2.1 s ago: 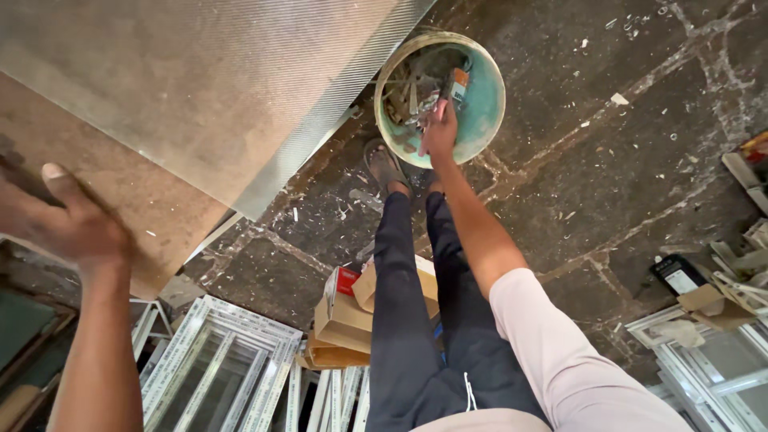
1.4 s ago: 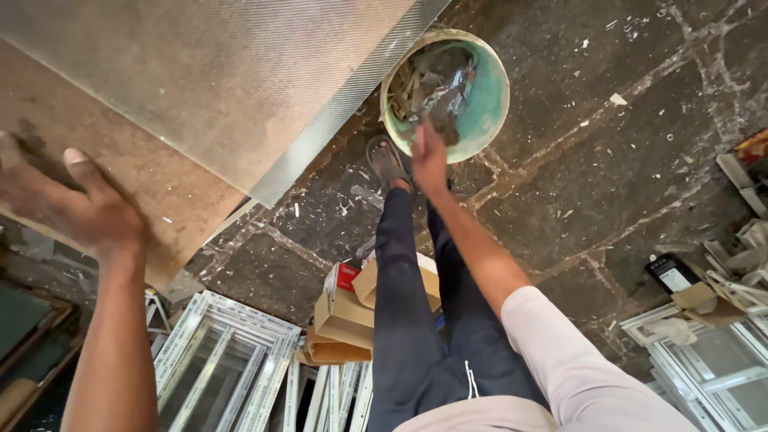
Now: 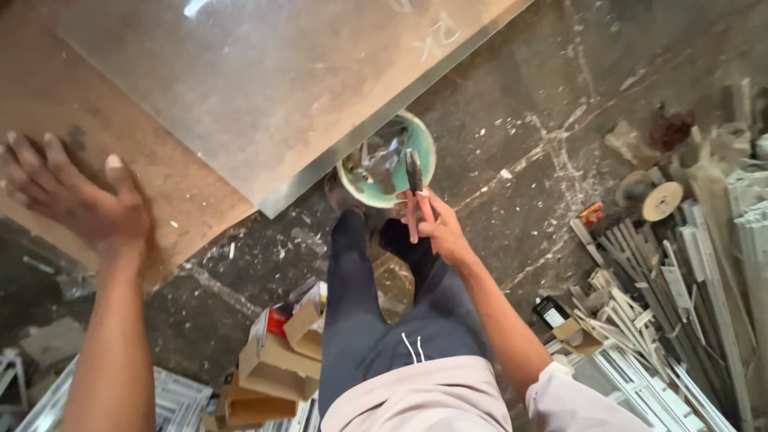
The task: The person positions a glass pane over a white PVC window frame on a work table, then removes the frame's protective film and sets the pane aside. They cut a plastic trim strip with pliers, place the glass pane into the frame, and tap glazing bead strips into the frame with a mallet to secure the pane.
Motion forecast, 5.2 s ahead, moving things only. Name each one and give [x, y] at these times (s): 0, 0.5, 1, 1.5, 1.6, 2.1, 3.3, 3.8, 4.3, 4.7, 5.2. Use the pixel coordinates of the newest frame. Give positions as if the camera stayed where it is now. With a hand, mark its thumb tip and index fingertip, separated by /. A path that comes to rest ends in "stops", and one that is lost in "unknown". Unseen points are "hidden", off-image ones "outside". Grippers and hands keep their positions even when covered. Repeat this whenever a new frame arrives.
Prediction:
red-handled pliers: [416, 192] [525, 95] [544, 48] [537, 41] [497, 85] [361, 192] [331, 223] [290, 402] [385, 261] [384, 286] [385, 284]
textured glass pane marked RK B-1: [264, 66] [264, 66] [264, 66] [264, 66] [264, 66] [264, 66] [264, 66] [264, 66] [264, 66] [264, 66] [319, 119]
left hand: [114, 166]/[53, 142] [299, 63]/[266, 5] [332, 68]/[325, 16] [336, 66]/[327, 15] [335, 67]/[327, 14] [340, 62]/[329, 20] unknown
right hand: [422, 229]/[409, 188] [533, 102]/[513, 99] [557, 24]/[538, 45] [531, 27]/[516, 47] [494, 67]/[480, 86] [369, 169]/[358, 187] [333, 204]/[323, 218] [261, 372]/[252, 400] [389, 255]/[376, 261] [387, 282]/[376, 278] [386, 281]/[376, 279]

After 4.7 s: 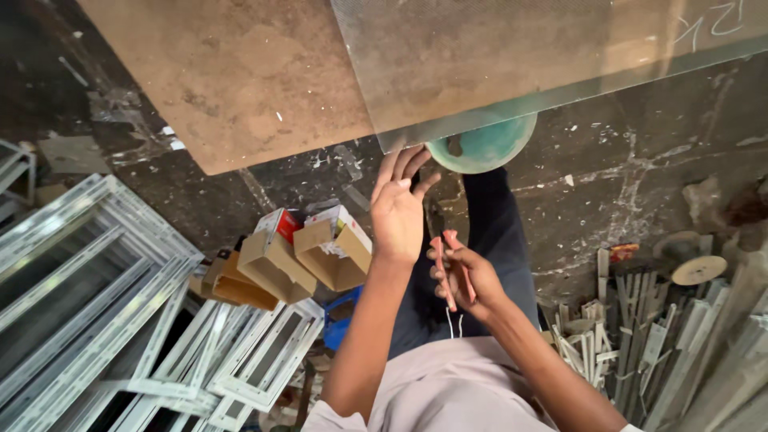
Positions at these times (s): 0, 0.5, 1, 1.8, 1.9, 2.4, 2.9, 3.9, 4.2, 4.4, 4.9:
red-handled pliers: [444, 254] [445, 253] [448, 246] [465, 249] [469, 249] [480, 250] [478, 248] [570, 289] [562, 298] [575, 302] [634, 301]
textured glass pane marked RK B-1: [528, 42] [529, 56] [531, 54] [533, 51] [535, 54] [544, 53] [551, 44] outside stops
left hand: [400, 186]/[402, 146] [408, 171]/[414, 145] [404, 154]/[407, 152] [426, 179]/[425, 129] [429, 186]/[426, 132] [441, 226]/[431, 179] [436, 229]/[425, 182] [352, 287]/[467, 299] [342, 324]/[489, 373] [320, 322]/[473, 348] [300, 290]/[421, 263]
right hand: [450, 253]/[438, 244] [448, 251]/[437, 244] [450, 249]/[441, 242] [468, 245]/[456, 239] [472, 247]/[461, 237] [477, 240]/[464, 227] [478, 239]/[466, 227] [572, 291]/[560, 275] [564, 299]/[555, 285] [578, 302]/[569, 290] [634, 299]/[629, 288]

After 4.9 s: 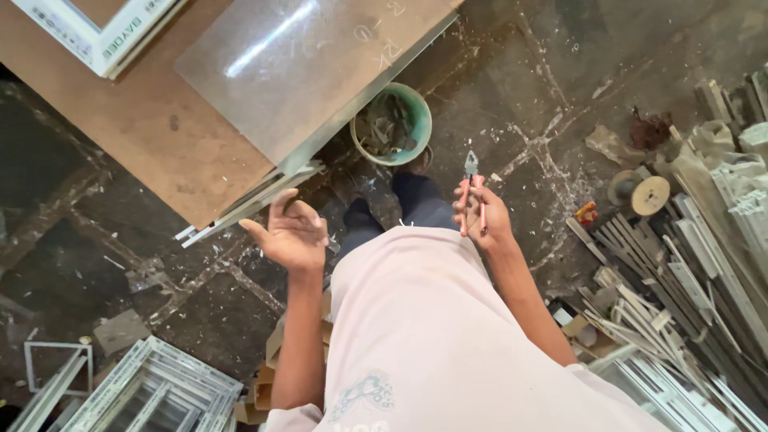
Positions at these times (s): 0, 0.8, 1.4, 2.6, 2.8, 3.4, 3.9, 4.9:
red-handled pliers: [472, 190] [536, 148] [538, 114] outside outside outside stops
textured glass pane marked RK B-1: [314, 66] [314, 66] [314, 66] [317, 30] [318, 26] [317, 21] [300, 1] outside
left hand: [239, 226]/[295, 193] [428, 117]/[535, 87] [395, 109]/[474, 72] [293, 132]/[300, 128] [298, 130]/[296, 127] [290, 112]/[281, 107] [294, 95]/[286, 88] outside
right hand: [472, 189]/[467, 185] [535, 150]/[526, 147] [536, 113]/[528, 112] outside outside outside outside outside

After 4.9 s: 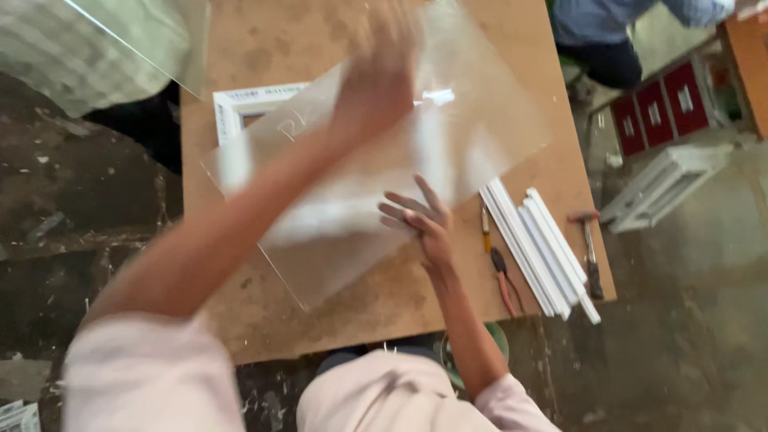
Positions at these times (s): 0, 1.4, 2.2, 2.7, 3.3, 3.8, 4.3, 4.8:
textured glass pane marked RK B-1: [378, 156] [341, 154] [341, 145] [331, 155] [337, 155] [331, 152] [334, 189] [338, 248]
white PVC window frame: [330, 162] [330, 162] [330, 162] [330, 162] [330, 162] [329, 153] [333, 190] [334, 247]
left hand: [420, 93]/[406, 64] [274, 209]/[278, 202] [266, 193]/[270, 186] [275, 207]/[285, 215] [320, 262]/[324, 272] [335, 220]/[332, 197] [330, 251]/[327, 236] [335, 323]/[330, 304]
right hand: [410, 214]/[418, 177] [346, 179]/[361, 165] [333, 171]/[351, 156] [346, 204]/[333, 205] [385, 266]/[379, 271] [432, 199]/[451, 189] [430, 221]/[446, 215] [440, 293]/[455, 291]

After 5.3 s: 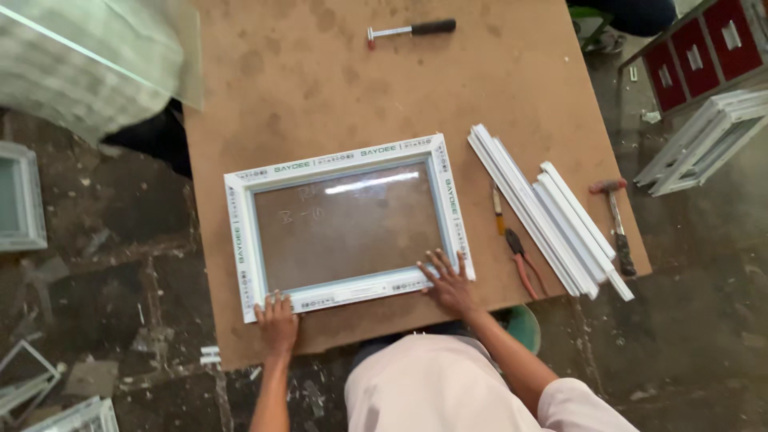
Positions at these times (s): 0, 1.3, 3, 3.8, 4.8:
textured glass pane marked RK B-1: [348, 226] outside hidden [339, 11] [339, 11]
white PVC window frame: [348, 226] outside hidden [332, 25] [332, 25]
textured glass pane with circled B mark: [120, 42] outside [200, 338] [507, 213] [611, 259]
white PVC window frame: [210, 355] [210, 355] [210, 355] [249, 357] [146, 354]
left hand: [294, 308]/[286, 287] outside [71, 420]/[76, 400] [253, 341]/[258, 344] [246, 399]/[203, 380]
right hand: [417, 287]/[416, 257] [394, 37]/[399, 6] [401, 232]/[407, 222] [530, 237]/[549, 237] [657, 306]/[653, 304]

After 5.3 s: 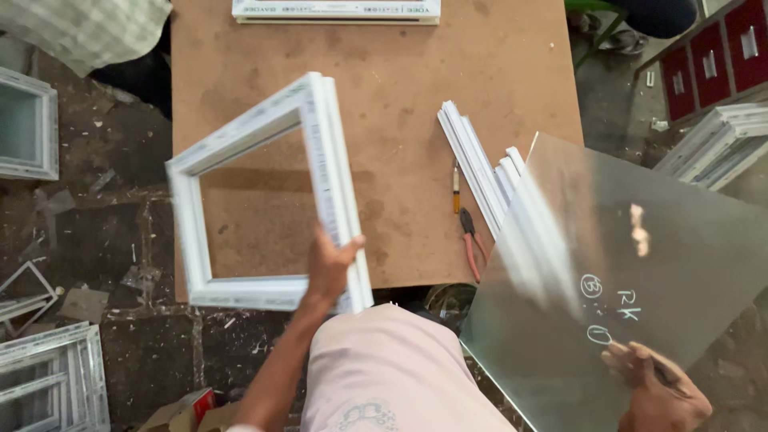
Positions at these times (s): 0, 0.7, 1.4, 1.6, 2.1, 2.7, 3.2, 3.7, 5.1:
textured glass pane with circled B mark: [606, 282] [612, 298] [533, 175] [431, 190] [355, 222] [324, 198] [327, 194] [322, 191] [302, 206]
white PVC window frame: [264, 202] [325, 186] [316, 186] [316, 186] [316, 186] [316, 186] [316, 186] [316, 186] [298, 202]
left hand: [360, 238]/[340, 226] [437, 207]/[426, 189] [343, 299]/[348, 301] [278, 288]/[281, 289] [182, 244]/[183, 231] [237, 235]/[247, 231] [238, 219]/[247, 216] [251, 277]/[249, 294] [255, 242]/[218, 229]
right hand: [641, 345]/[633, 348] [637, 364]/[632, 365] [552, 274]/[574, 255] [460, 242]/[488, 221] [371, 259]/[395, 241] [341, 215]/[355, 214] [328, 211]/[342, 202] [335, 227]/[331, 235] [448, 238]/[463, 239]

